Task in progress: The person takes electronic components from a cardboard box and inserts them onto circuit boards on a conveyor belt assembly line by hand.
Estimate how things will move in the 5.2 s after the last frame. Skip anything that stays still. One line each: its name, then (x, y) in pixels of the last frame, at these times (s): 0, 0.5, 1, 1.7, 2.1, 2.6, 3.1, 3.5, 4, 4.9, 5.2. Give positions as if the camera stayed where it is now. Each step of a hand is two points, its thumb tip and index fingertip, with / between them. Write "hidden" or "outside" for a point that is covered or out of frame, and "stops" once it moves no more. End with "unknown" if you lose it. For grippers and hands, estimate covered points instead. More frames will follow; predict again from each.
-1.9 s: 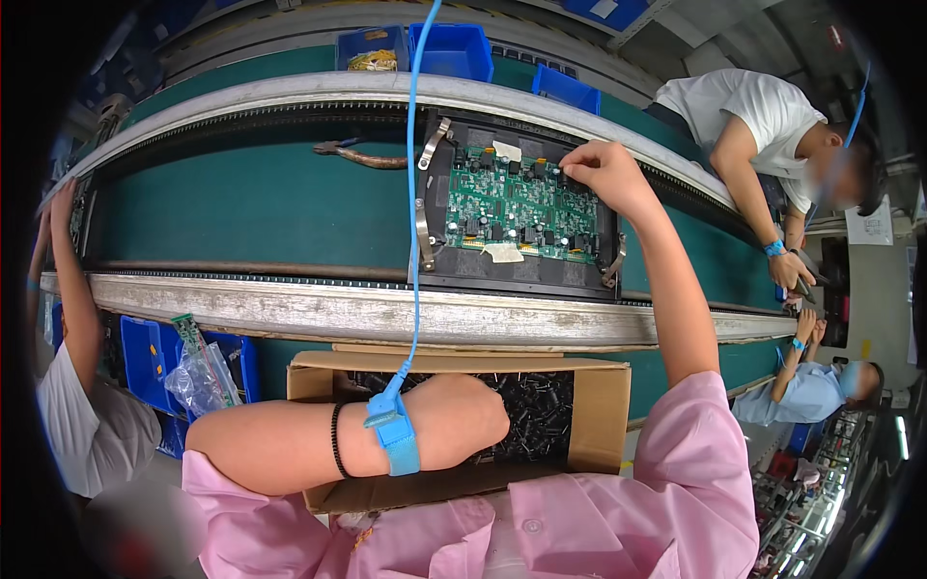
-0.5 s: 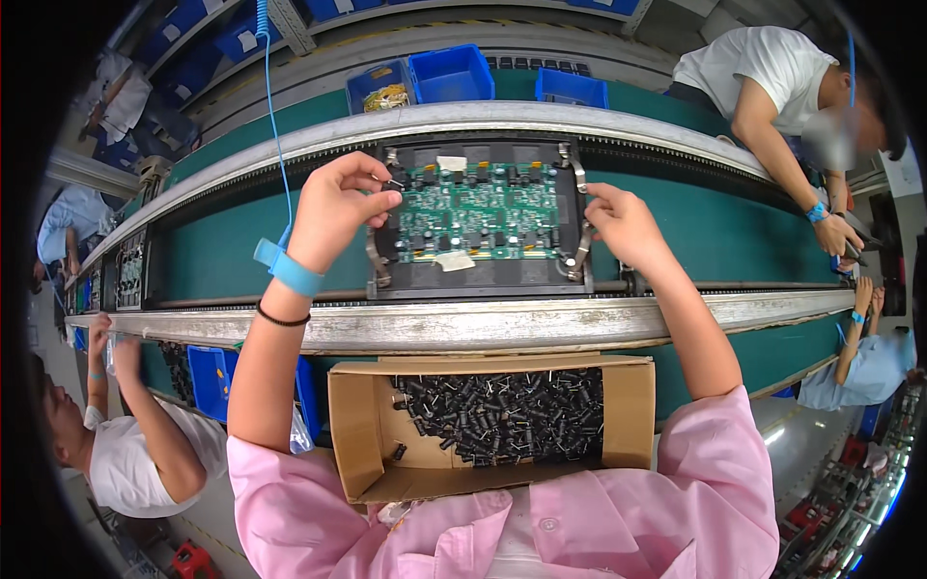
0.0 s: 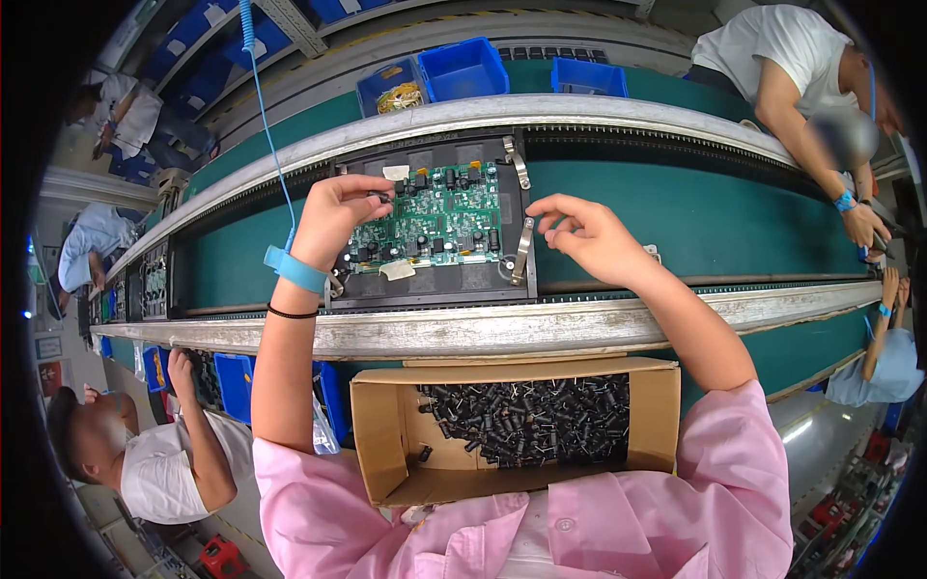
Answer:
right hand: (555, 238)/(532, 217) (543, 252)/(525, 228) (534, 257)/(519, 232) stops

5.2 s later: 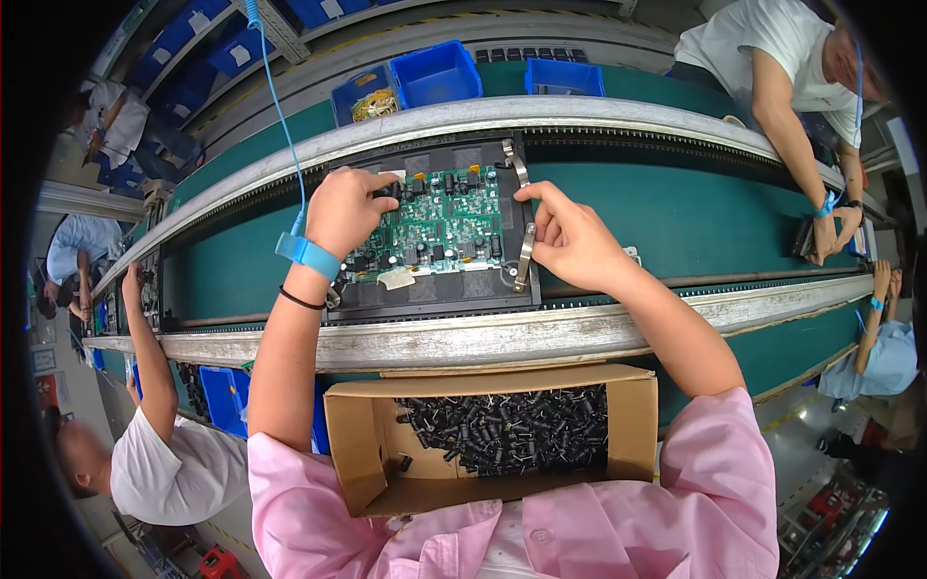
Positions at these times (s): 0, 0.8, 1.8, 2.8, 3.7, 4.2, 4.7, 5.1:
left hand: (386, 204)/(391, 179) (466, 450)/(468, 440) (482, 431)/(480, 423) (381, 258)/(389, 239) (383, 264)/(383, 249) stops
right hand: (541, 250)/(521, 206) (545, 427)/(539, 419) (543, 415)/(548, 412) (533, 488)/(527, 488) (522, 481)/(498, 475) (517, 479)/(494, 474) (513, 476)/(489, 473) (510, 475)/(485, 471)

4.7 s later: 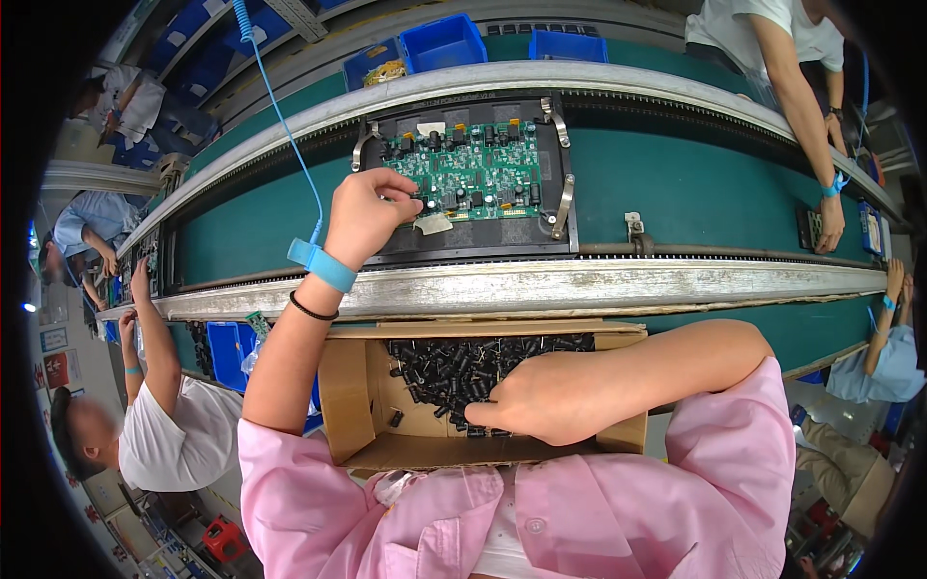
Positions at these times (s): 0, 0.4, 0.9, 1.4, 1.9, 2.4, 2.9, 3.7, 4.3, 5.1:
small black capacitor: (417, 198) (418, 198) (424, 197) (390, 209) (394, 225) (393, 225) (395, 226) (399, 227) (397, 200) (459, 209)
small black capacitor: hidden hidden hidden (523, 221) (489, 199) (497, 198) (498, 198) (516, 193) hidden hidden
left hand: (412, 209)/(412, 196) (413, 208)/(413, 196) (417, 209)/(419, 196) (380, 222)/(391, 208) (385, 239)/(397, 223) (386, 242)/(399, 224) (387, 242)/(398, 226) (390, 243)/(400, 228) (391, 215)/(397, 198) (441, 366)/(432, 357)
right hand: (535, 417)/(511, 413) (531, 416)/(507, 411) (525, 415)/(506, 410) (531, 246)/(528, 228) (499, 203)/(501, 200) (507, 200)/(509, 204) (505, 201)/(510, 202) (520, 188)/(520, 193) (434, 192)/(422, 178) (474, 218)/(465, 204)

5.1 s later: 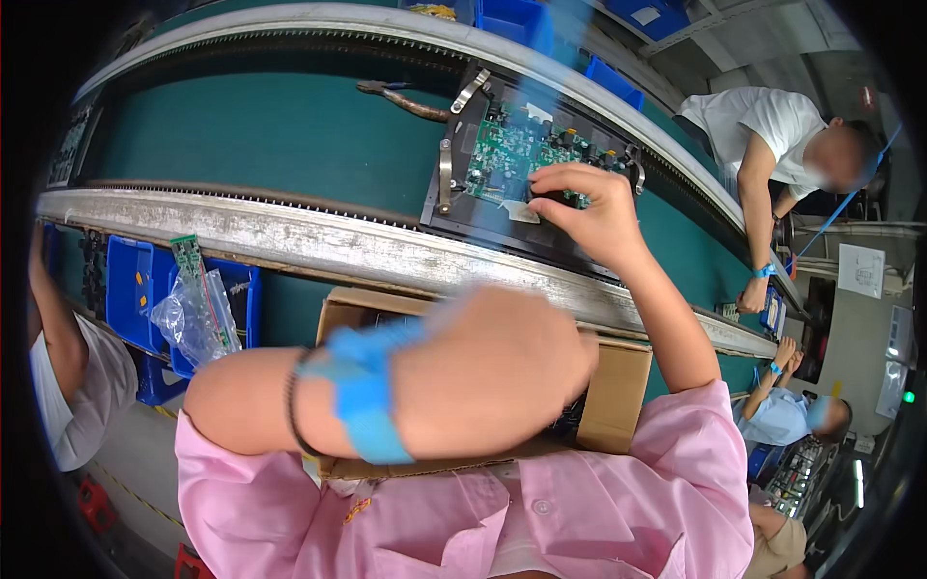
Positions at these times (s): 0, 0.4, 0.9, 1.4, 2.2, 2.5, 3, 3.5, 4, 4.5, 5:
small black capacitor: (530, 191) (533, 187) (534, 189) (541, 190) (546, 192) (548, 190) (544, 199) (548, 201) (551, 202) stops
left hand: (548, 360)/(540, 350) (532, 407)/(525, 408) (524, 423)/(530, 411) (521, 424)/(527, 411) (532, 405)/(521, 406) stops
right hand: (541, 206)/(542, 191) (538, 203)/(543, 194) (540, 203)/(546, 197) (544, 207)/(550, 202) (553, 209)/(558, 201) (553, 208)/(555, 199) (551, 214)/(547, 198) (556, 212)/(552, 198) (559, 213)/(556, 198) (564, 214)/(558, 198) (567, 216)/(560, 200)

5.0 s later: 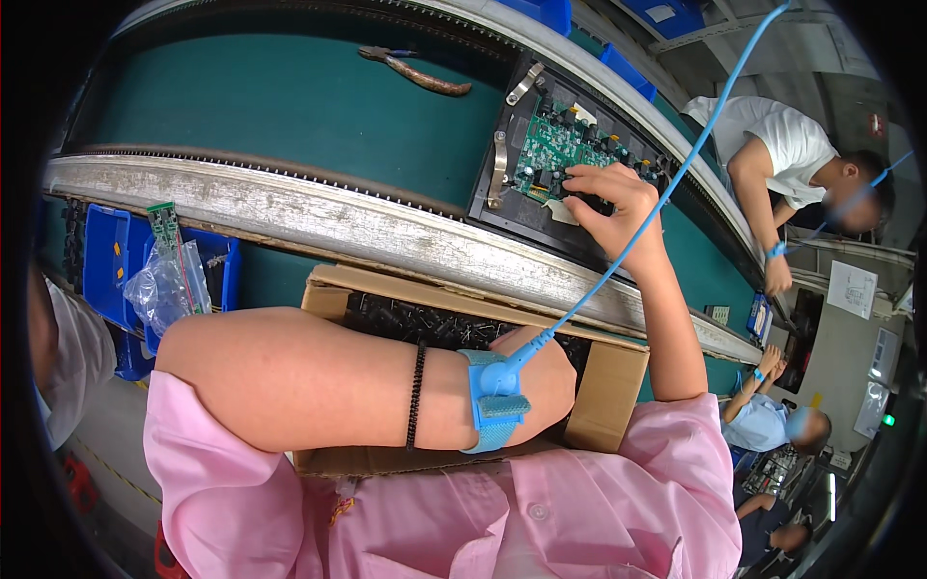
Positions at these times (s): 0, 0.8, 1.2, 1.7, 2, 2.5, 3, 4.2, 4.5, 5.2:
black carrier with green circuit boards: (577, 162) (577, 162) (577, 162) (577, 162) (577, 162) (601, 181) (639, 212) (729, 278) stops
left hand: (521, 396)/(509, 396) (519, 397)/(509, 395) (520, 395)/(510, 394) (521, 393)/(512, 391) (512, 386)/(503, 377) (493, 372)/(496, 351) (474, 345)/(487, 339) (456, 347)/(457, 342) (457, 365)/(464, 351) (374, 279)/(394, 261)
right hand: (577, 203)/(572, 185) (582, 205)/(574, 186) (580, 204)/(574, 191) (578, 208)/(575, 199) (580, 208)/(578, 201) (533, 191)/(526, 183) (530, 225)/(542, 232) (582, 368)/(568, 354) (523, 366)/(515, 344) (518, 369)/(506, 357)

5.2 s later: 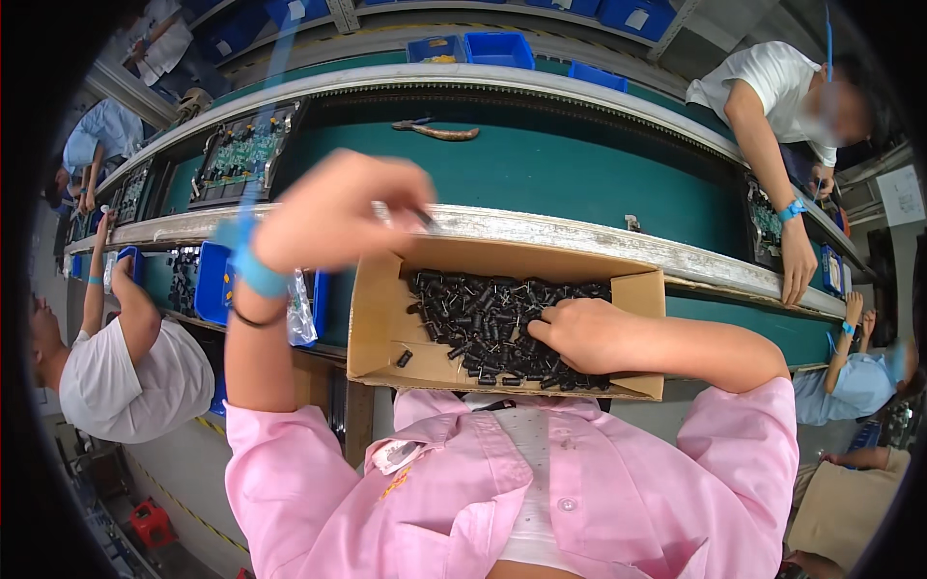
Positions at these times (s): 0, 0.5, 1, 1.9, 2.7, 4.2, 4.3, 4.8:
black carrier with green circuit boards: (243, 153) (243, 155) (390, 139) (527, 149) stops
small black capacitor: (424, 219) hidden hidden hidden hidden (537, 154) (535, 152) (564, 139)
small black capacitor: hidden hidden (597, 256) (598, 181) (602, 182) (602, 183) hidden hidden
left hand: (397, 230)/(409, 219) (250, 183)/(247, 184) (411, 175)/(410, 179) (603, 280)/(606, 271) (582, 299)/(589, 291) (533, 158)/(546, 153) (530, 154)/(541, 145) (538, 154)/(537, 137)
right hand: (565, 340)/(552, 331) (576, 336)/(560, 332) (606, 265)/(591, 247) (604, 180)/(606, 182) (607, 182)/(608, 185) (610, 192)/(609, 183) (605, 189)/(599, 177) (572, 157)/(567, 144)

